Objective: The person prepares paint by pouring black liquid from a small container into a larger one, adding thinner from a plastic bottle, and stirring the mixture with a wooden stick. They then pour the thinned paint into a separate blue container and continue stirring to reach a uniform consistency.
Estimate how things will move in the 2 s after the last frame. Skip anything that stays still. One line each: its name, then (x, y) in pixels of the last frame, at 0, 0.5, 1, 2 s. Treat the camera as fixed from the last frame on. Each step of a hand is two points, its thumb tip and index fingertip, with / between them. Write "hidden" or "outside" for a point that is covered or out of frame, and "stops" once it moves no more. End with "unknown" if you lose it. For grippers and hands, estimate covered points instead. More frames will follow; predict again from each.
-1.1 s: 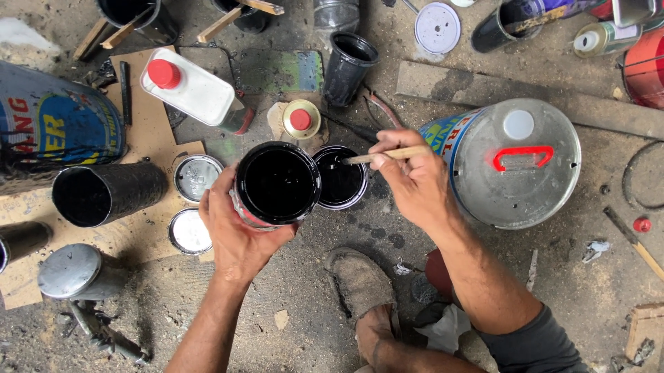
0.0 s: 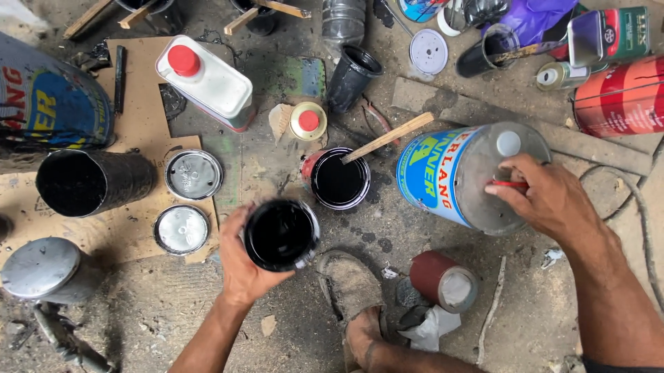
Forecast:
small red can of black paint: (279, 236) (404, 251) (425, 241) (414, 234)
large blue thinner can with red handle: (477, 177) (559, 246) (545, 259) (611, 265)
left hand: (297, 265)/(261, 209) (411, 284)/(385, 224) (419, 275)/(416, 215) (410, 267)/(401, 209)
right hand: (492, 192)/(502, 171) (518, 254)/(515, 207) (481, 236)/(494, 253) (506, 229)/(522, 246)

